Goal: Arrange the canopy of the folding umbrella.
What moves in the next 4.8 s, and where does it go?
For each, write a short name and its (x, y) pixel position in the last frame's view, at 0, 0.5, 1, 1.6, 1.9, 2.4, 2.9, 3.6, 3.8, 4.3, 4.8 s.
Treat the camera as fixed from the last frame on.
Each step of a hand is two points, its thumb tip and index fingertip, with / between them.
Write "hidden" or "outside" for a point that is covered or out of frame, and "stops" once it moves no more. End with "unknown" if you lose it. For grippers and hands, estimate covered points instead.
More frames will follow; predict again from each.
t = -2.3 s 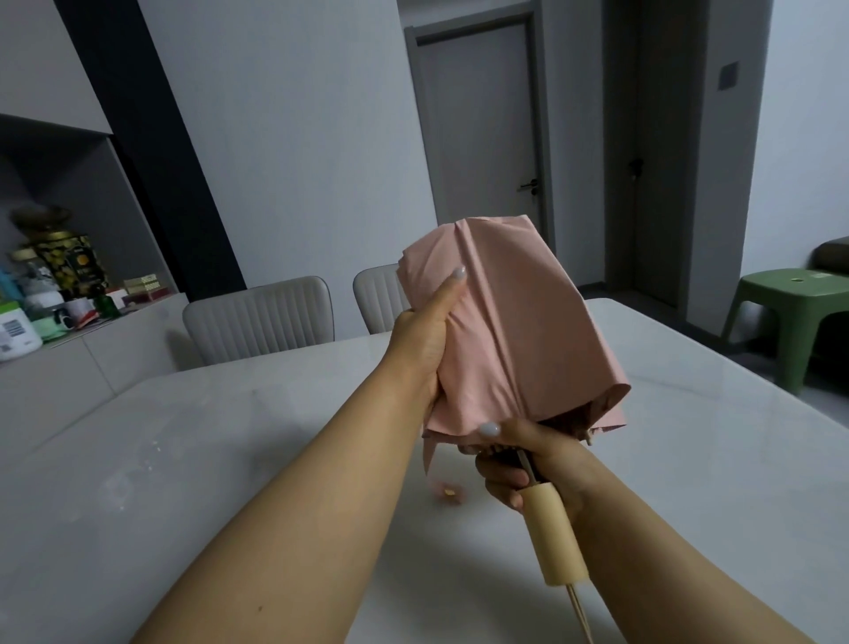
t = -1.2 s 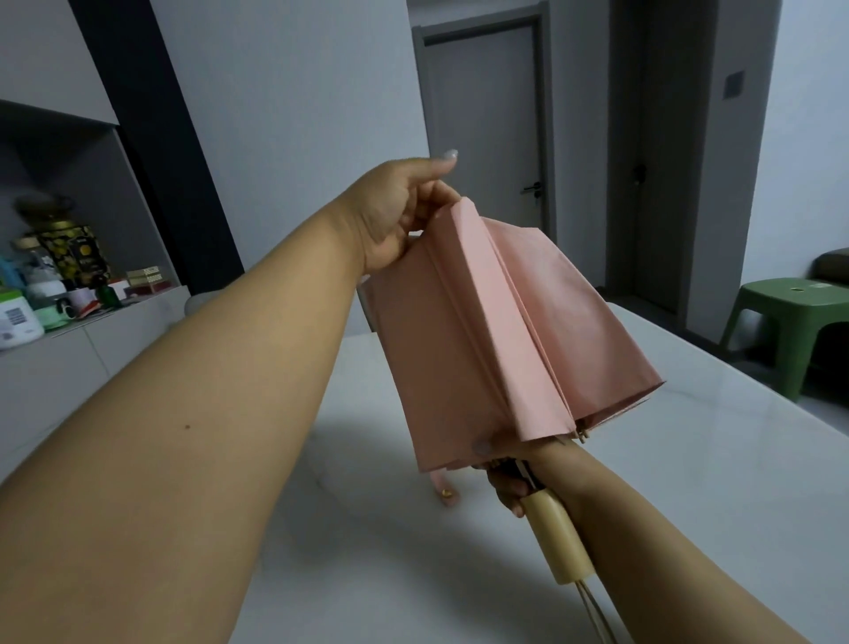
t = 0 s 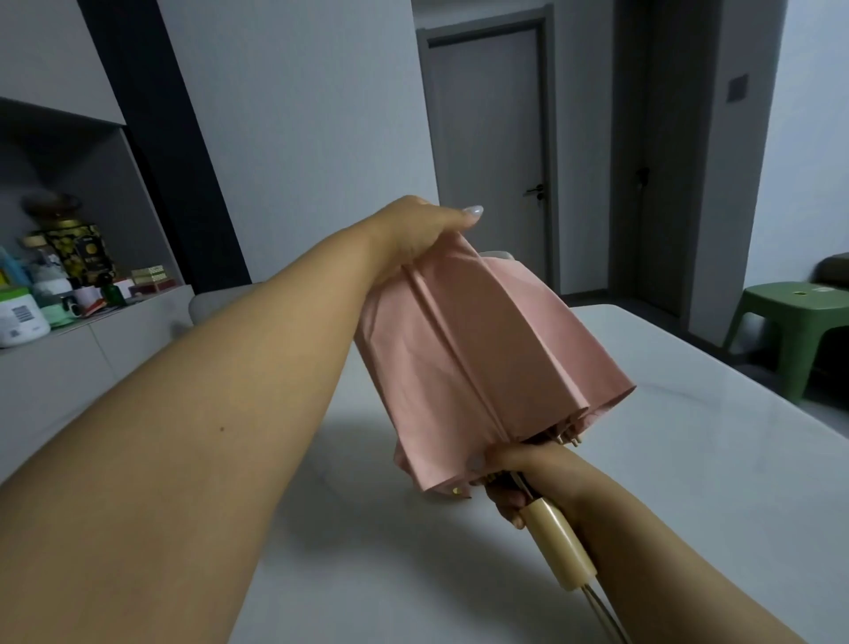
pink folding umbrella: (480, 372) (481, 369) (503, 362) (507, 358) (511, 359) (509, 364) (486, 371) (474, 353) (435, 324) (475, 348) (484, 358)
left hand: (480, 215)/(458, 245) (450, 180)/(432, 202) (435, 236)/(458, 232) (406, 268)/(433, 260) (421, 270)/(438, 262) (484, 299)/(452, 298) (474, 313)/(419, 289) (448, 302)/(450, 302) (412, 276)/(408, 282) (456, 301)/(455, 303) (448, 313)/(465, 319)
right hand: (470, 472)/(475, 486) (468, 467)/(474, 477) (476, 445)/(470, 447) (535, 406)/(477, 439) (482, 416)/(481, 446) (479, 443)/(479, 461) (452, 444)/(459, 437) (465, 440)/(444, 456) (454, 426)/(452, 450) (463, 418)/(443, 455) (466, 447)/(458, 469)

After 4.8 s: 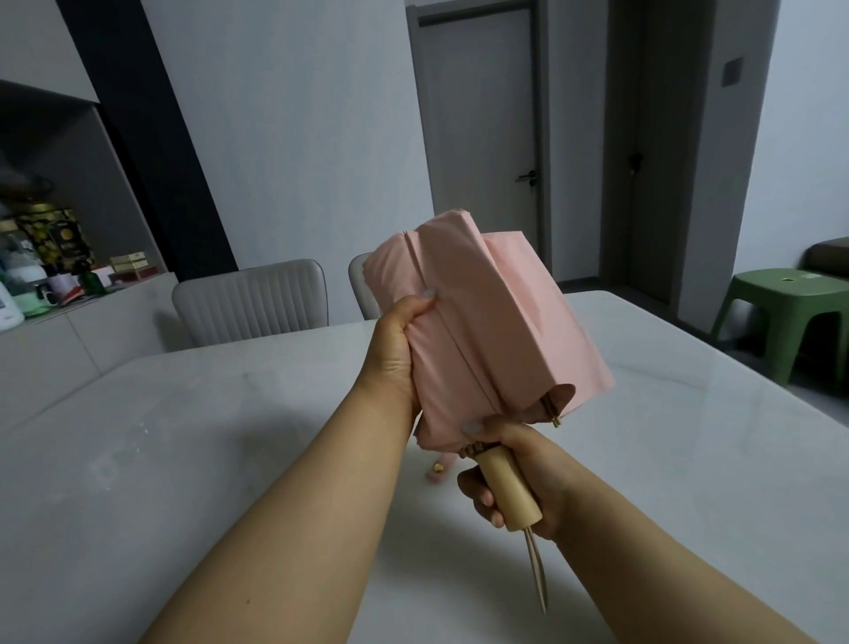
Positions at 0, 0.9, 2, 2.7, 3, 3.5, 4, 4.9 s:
left hand: (440, 298)/(458, 305) (376, 287)/(398, 312) (418, 212)/(417, 209) (423, 233)/(440, 238) (384, 265)/(411, 246) (410, 290)/(406, 254) (425, 269)/(407, 269) (461, 278)/(438, 293)
right hand: (458, 437)/(450, 459) (465, 436)/(464, 451) (459, 440)/(460, 460) (456, 442)/(454, 456) (462, 428)/(459, 440) (509, 380)/(454, 415) (461, 419)/(464, 428) (453, 433)/(429, 429)

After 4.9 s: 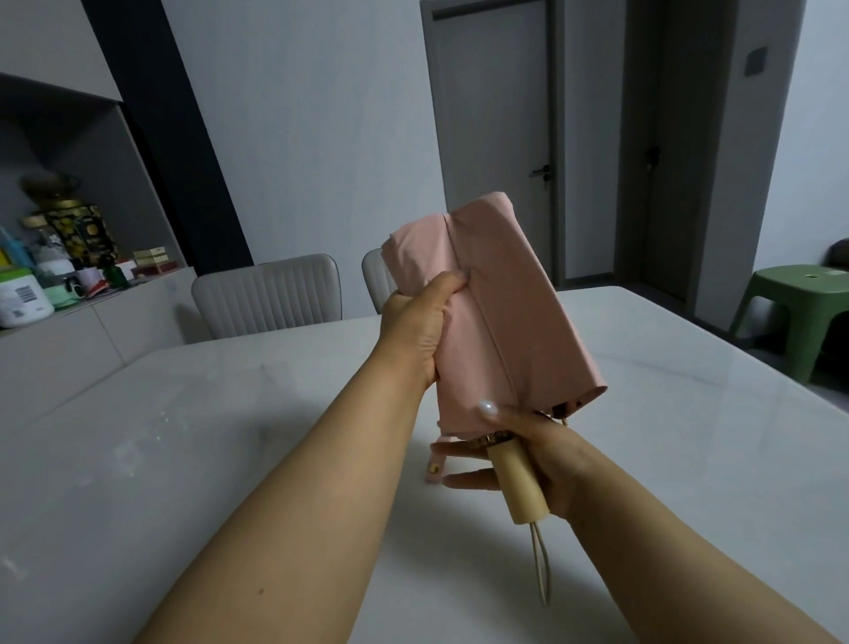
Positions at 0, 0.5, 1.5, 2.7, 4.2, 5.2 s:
left hand: (474, 270)/(451, 286) (463, 264)/(442, 291) (462, 215)/(464, 218) (478, 177)/(477, 190) (419, 302)/(424, 258) (479, 279)/(487, 291)
right hand: (465, 420)/(442, 418) (475, 438)/(468, 440) (478, 441)/(480, 448) (482, 442)/(487, 443) (490, 378)/(472, 410) (468, 429)/(452, 410)

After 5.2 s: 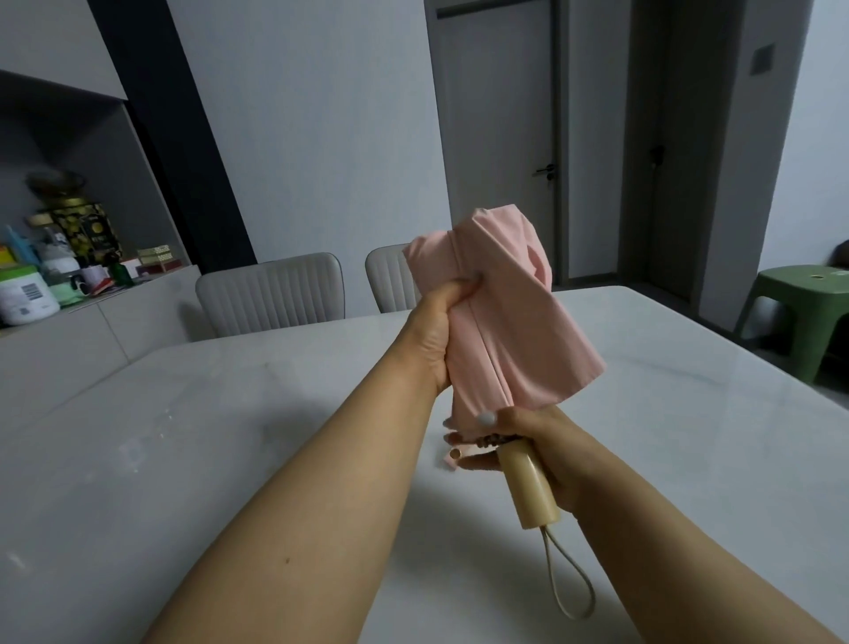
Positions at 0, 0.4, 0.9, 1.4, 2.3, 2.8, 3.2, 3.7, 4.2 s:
left hand: (484, 278)/(491, 290) (472, 264)/(490, 287) (448, 180)/(451, 219) (448, 203)/(442, 201) (449, 174)/(446, 184) (468, 257)/(459, 310) (470, 323)/(461, 349) (472, 385)/(460, 372) (435, 200)/(424, 187)
right hand: (473, 428)/(456, 409) (490, 440)/(474, 413) (486, 444)/(478, 424) (493, 445)/(478, 423) (489, 449)/(476, 424) (475, 436)/(476, 414) (567, 357)/(477, 395) (518, 370)/(497, 389) (484, 413)/(487, 407)

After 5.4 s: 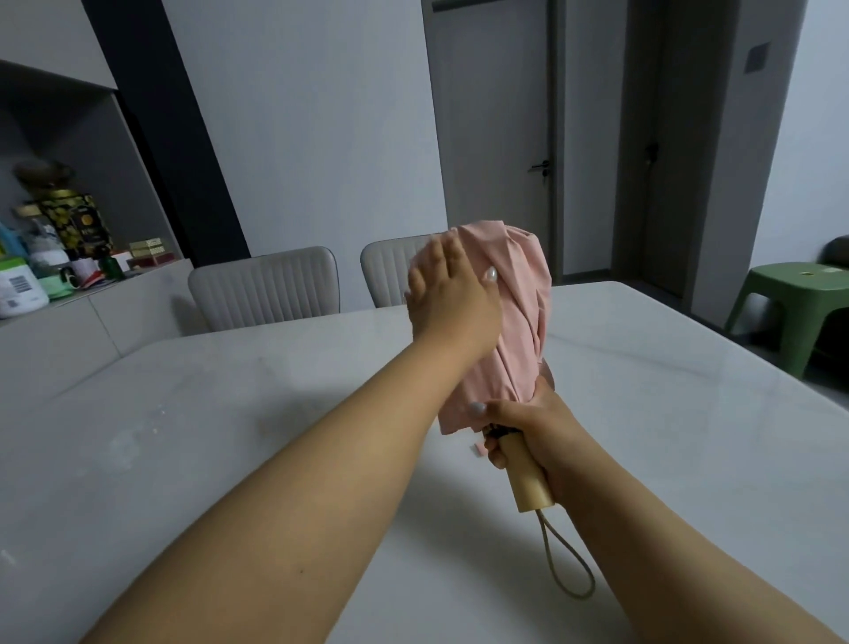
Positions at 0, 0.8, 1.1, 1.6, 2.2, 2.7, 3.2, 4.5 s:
pink folding umbrella: (494, 339) (481, 327) (494, 327) (502, 324) (495, 332) (496, 323) (497, 327) (506, 327)
left hand: (485, 265)/(445, 232) (444, 256)/(454, 268) (441, 261)/(479, 272) (421, 217)/(412, 263) (456, 178)/(445, 199) (450, 167)/(441, 181) (461, 183)/(451, 173) (493, 355)/(495, 366)
right hand: (468, 415)/(488, 384) (475, 420)/(448, 411) (498, 428)/(458, 421) (488, 432)/(485, 419) (489, 430)/(482, 430) (493, 430)/(482, 417) (491, 428)/(477, 409) (555, 356)/(471, 389)

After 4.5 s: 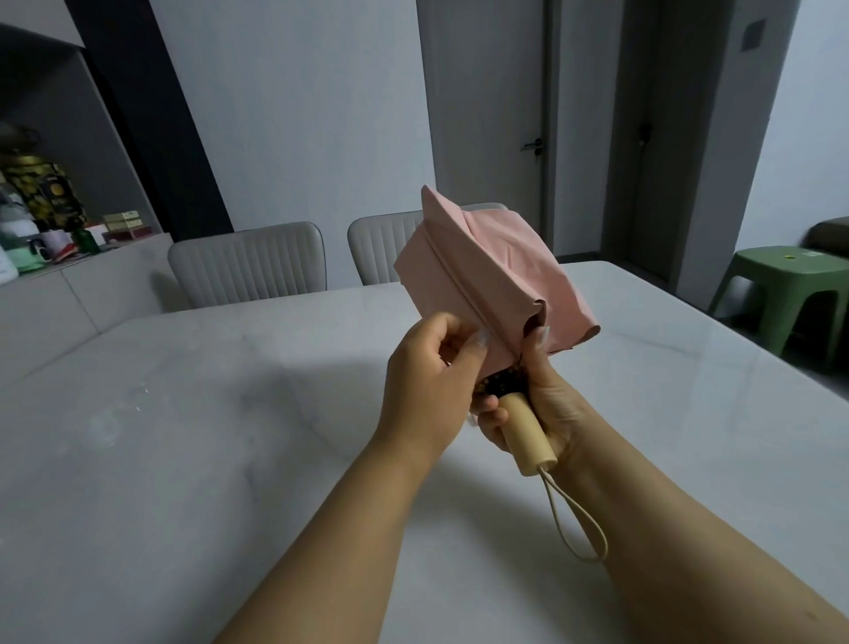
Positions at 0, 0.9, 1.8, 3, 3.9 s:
left hand: (480, 327)/(482, 339) (509, 304)/(491, 319) (444, 342)/(448, 358) (377, 205)/(391, 225) (442, 215)/(469, 243)
right hand: (542, 327)/(457, 362) (527, 337)/(454, 364) (507, 352)/(480, 362) (479, 384)/(468, 378) (463, 397)/(443, 403)

